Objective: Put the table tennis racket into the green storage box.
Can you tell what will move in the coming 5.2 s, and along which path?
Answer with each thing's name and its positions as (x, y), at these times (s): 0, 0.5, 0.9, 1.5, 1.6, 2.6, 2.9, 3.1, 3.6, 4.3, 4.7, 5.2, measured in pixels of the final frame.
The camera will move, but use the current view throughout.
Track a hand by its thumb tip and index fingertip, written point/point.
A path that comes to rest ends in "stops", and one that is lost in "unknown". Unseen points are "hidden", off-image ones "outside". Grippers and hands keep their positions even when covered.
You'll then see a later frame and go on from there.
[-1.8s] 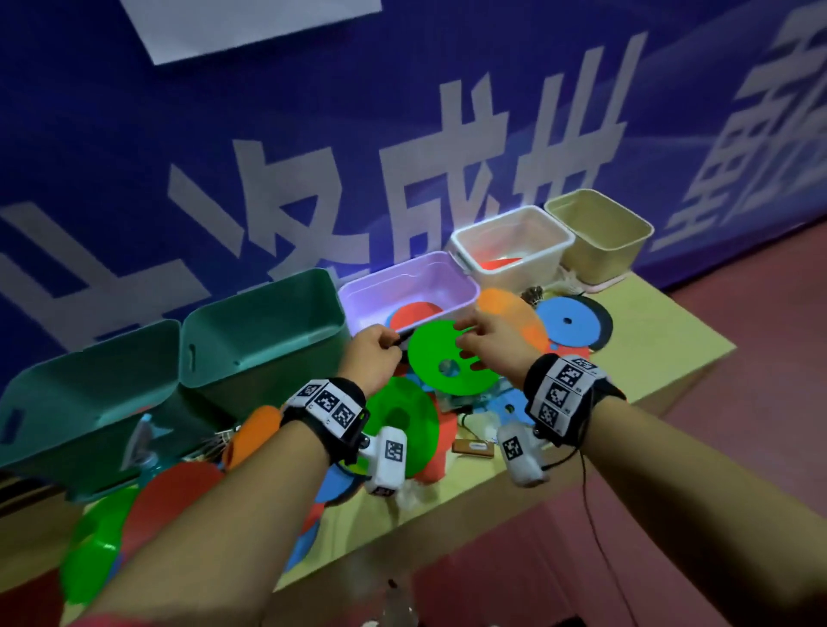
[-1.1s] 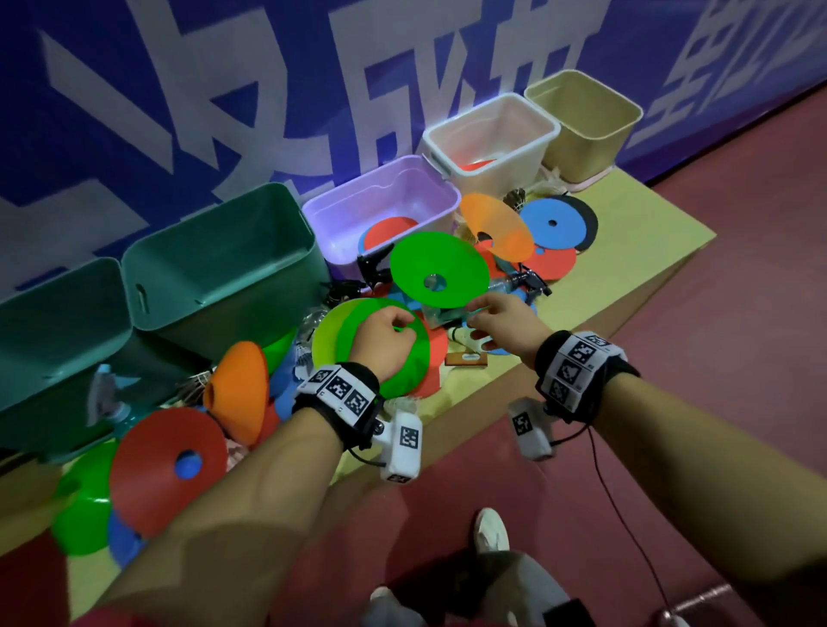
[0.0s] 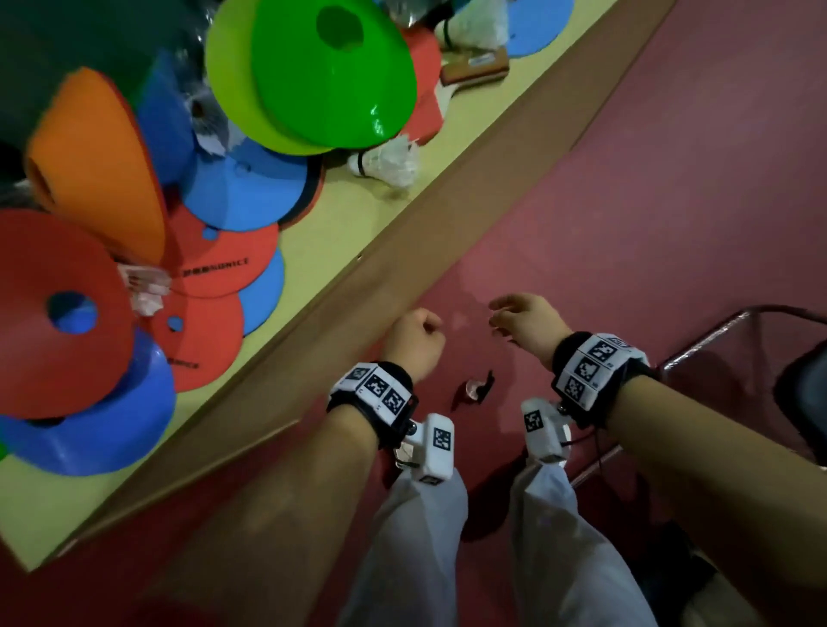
clear spray bottle with black trigger: (477, 389) (477, 389) (477, 386) (481, 377) (488, 366) outside outside outside outside outside outside outside
left hand: (436, 331)/(444, 321) (453, 367)/(460, 362) (449, 377)/(453, 371) (459, 373)/(462, 367) (469, 367)/(470, 358) outside outside outside outside outside outside outside
right hand: (499, 318)/(491, 312) (497, 369)/(489, 365) (484, 383)/(479, 373) (484, 381)/(494, 383) (491, 369)/(501, 369) outside outside outside outside outside outside outside

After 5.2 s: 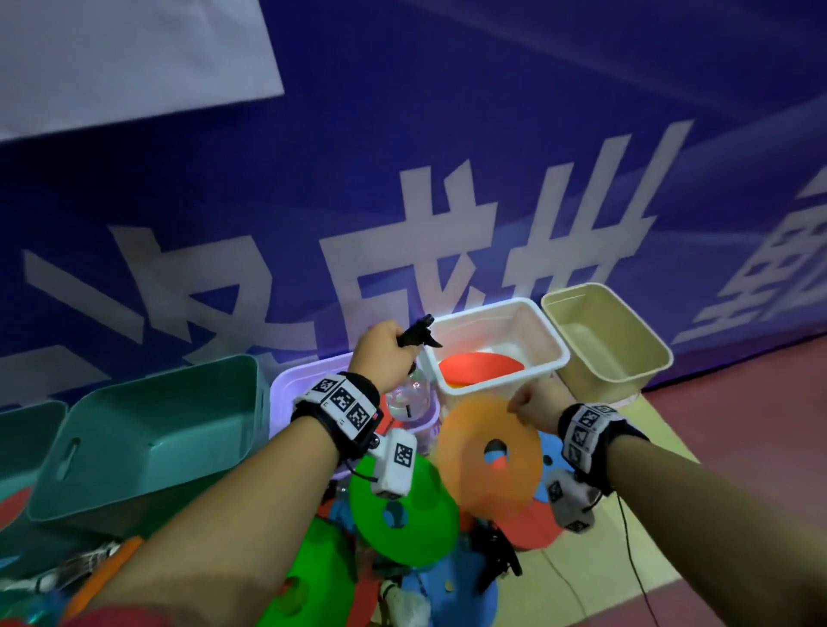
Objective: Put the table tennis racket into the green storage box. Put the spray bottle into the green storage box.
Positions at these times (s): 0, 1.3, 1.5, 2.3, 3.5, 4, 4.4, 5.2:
clear spray bottle with black trigger: (411, 381) (411, 359) (414, 350) (312, 358) (125, 432) (137, 438) (153, 447) hidden
orange cone disc: (490, 455) (488, 361) stops
left hand: (410, 347)/(408, 350) (411, 330)/(413, 324) (412, 324)/(415, 321) (299, 327)/(296, 327) (99, 415)/(100, 412) (103, 425)/(113, 428) (121, 432)/(128, 429) (93, 397)/(104, 380)
right hand: (527, 411)/(511, 417) (527, 347)/(528, 350) (533, 348)/(533, 350) (324, 311)/(309, 292) (111, 395)/(99, 395) (111, 410)/(114, 395) (119, 417)/(129, 397) (105, 384)/(107, 368)

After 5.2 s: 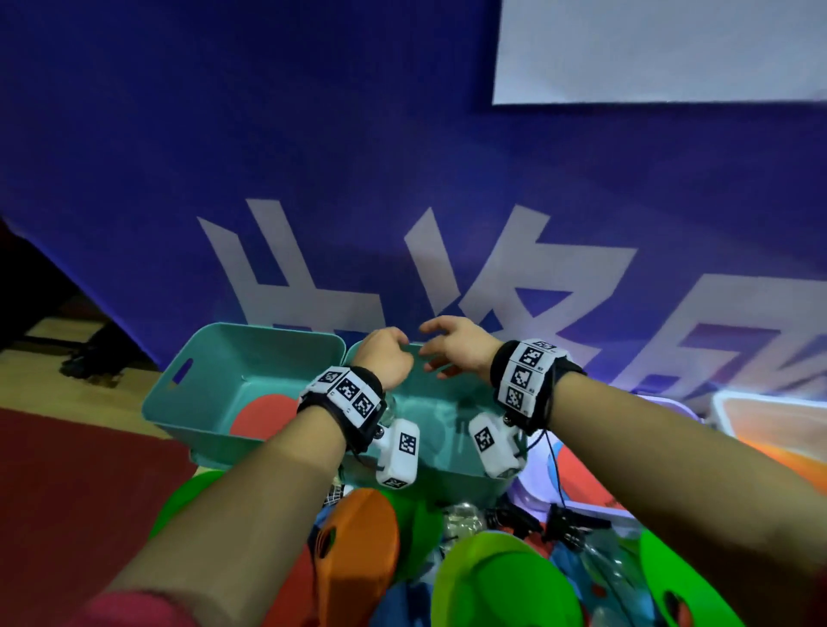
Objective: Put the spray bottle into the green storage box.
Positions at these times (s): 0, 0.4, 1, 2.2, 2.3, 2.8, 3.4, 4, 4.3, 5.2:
left hand: (403, 356)/(407, 341) (480, 388)/(482, 373) outside/(806, 586) outside outside outside outside (798, 617)/(814, 613) outside/(794, 616) outside
right hand: (425, 351)/(420, 332) (502, 383)/(491, 353) outside outside outside outside outside outside outside outside

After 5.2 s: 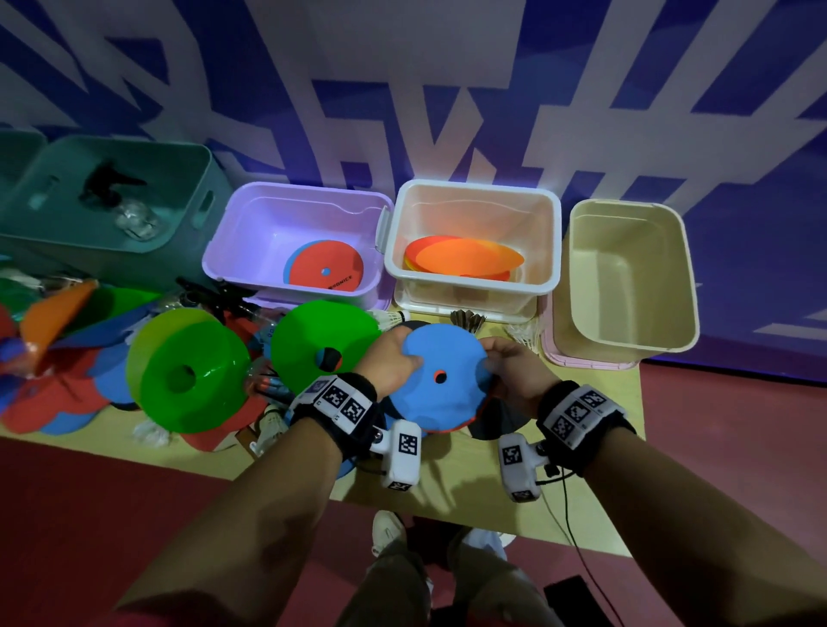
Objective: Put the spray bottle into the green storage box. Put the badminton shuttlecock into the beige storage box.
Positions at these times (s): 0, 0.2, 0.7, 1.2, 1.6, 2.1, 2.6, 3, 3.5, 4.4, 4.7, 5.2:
flat blue disc stacked on a red disc: (441, 376) (415, 366) (337, 360) (335, 371) (351, 363) (396, 341) (454, 303) (528, 285) (425, 242) (300, 222) (307, 238) (337, 248)
black table tennis racket: (498, 414) (498, 414) (498, 414) (497, 389) (491, 408) (523, 398) (611, 361) (702, 301) (556, 235) (385, 177) (354, 208) (362, 220)
left hand: (421, 355)/(422, 343) (387, 352)/(391, 336) (308, 365)/(306, 353) (304, 375)/(301, 362) (322, 363)/(320, 351) (363, 346)/(365, 322) (409, 314)/(420, 277) (492, 293)/(502, 257) (422, 254)/(426, 222) (254, 214)/(264, 187) (268, 227)/(284, 216) (296, 241)/(313, 231)
right hand: (486, 371)/(471, 356) (465, 357)/(461, 342) (451, 394)/(445, 359) (468, 400)/(458, 363) (474, 391)/(480, 372) (532, 374)/(539, 358) (671, 395)/(701, 342) (742, 359)/(751, 294) (599, 246)/(619, 214) (438, 150)/(443, 149) (408, 180)/(406, 183) (411, 206)/(418, 205)

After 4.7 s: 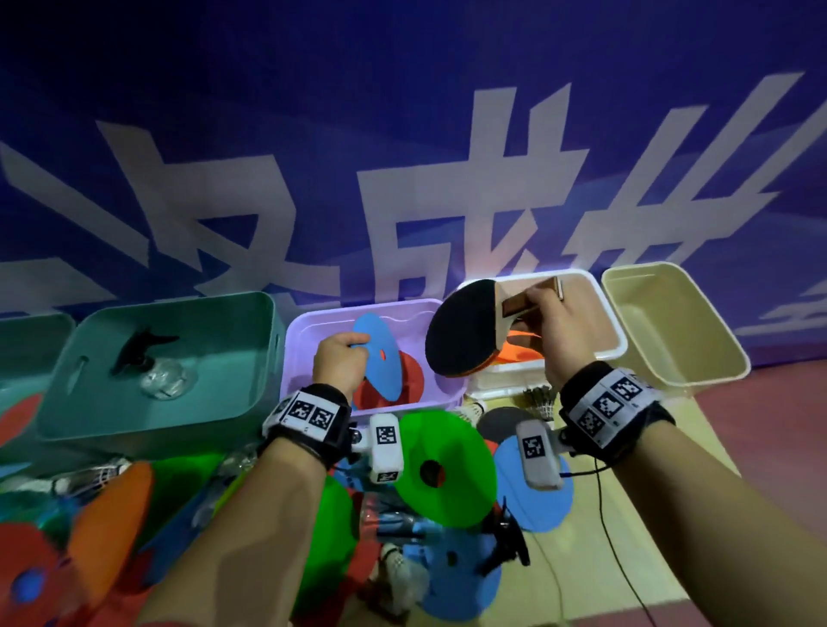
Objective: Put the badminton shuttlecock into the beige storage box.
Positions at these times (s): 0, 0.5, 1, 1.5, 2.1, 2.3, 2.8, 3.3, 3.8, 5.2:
flat blue disc stacked on a red disc: (380, 356) (399, 358) (381, 373) stops
black table tennis racket: (470, 324) (463, 331) (463, 338) (421, 364) outside outside outside outside outside outside
left hand: (363, 357)/(374, 343) (380, 363)/(389, 349) (381, 379)/(375, 375) (373, 387)/(355, 366) outside outside outside outside outside outside
right hand: (528, 293)/(518, 294) (521, 312)/(518, 308) (525, 324)/(529, 319) (504, 335)/(507, 332) (119, 537)/(127, 525) outside outside outside outside outside

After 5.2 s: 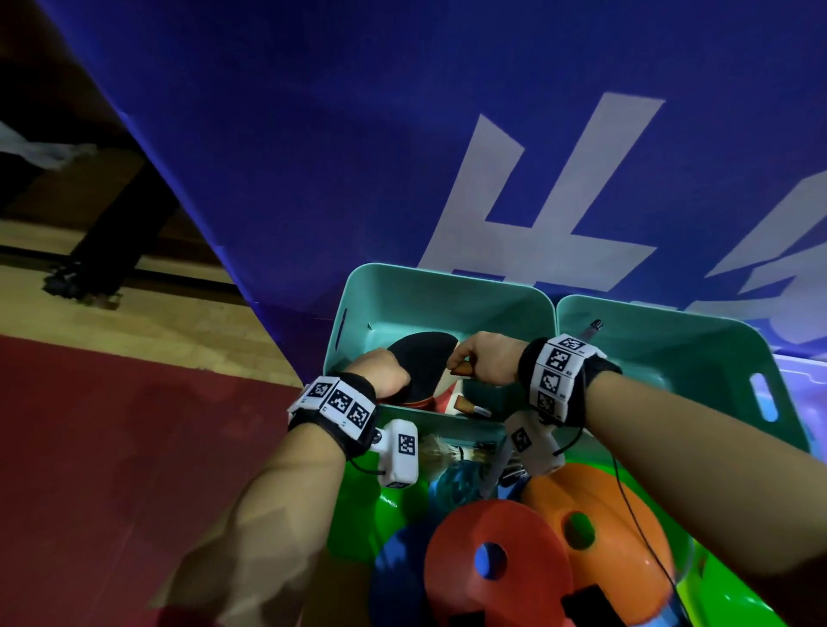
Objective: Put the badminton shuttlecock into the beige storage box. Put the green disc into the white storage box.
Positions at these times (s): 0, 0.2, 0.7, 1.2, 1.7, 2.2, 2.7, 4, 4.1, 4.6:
black table tennis racket: (425, 363) (426, 367) (431, 370) (440, 378) (459, 401) hidden hidden hidden hidden hidden
left hand: (407, 384)/(402, 386) (406, 382)/(402, 386) (409, 378)/(406, 381) (418, 376)/(415, 380) (442, 356)/(448, 343) (666, 465)/(669, 436) outside outside outside outside
right hand: (468, 367)/(449, 367) (463, 372)/(450, 373) (477, 371)/(463, 364) (472, 367)/(468, 356) (510, 341)/(501, 329) outside outside outside outside outside

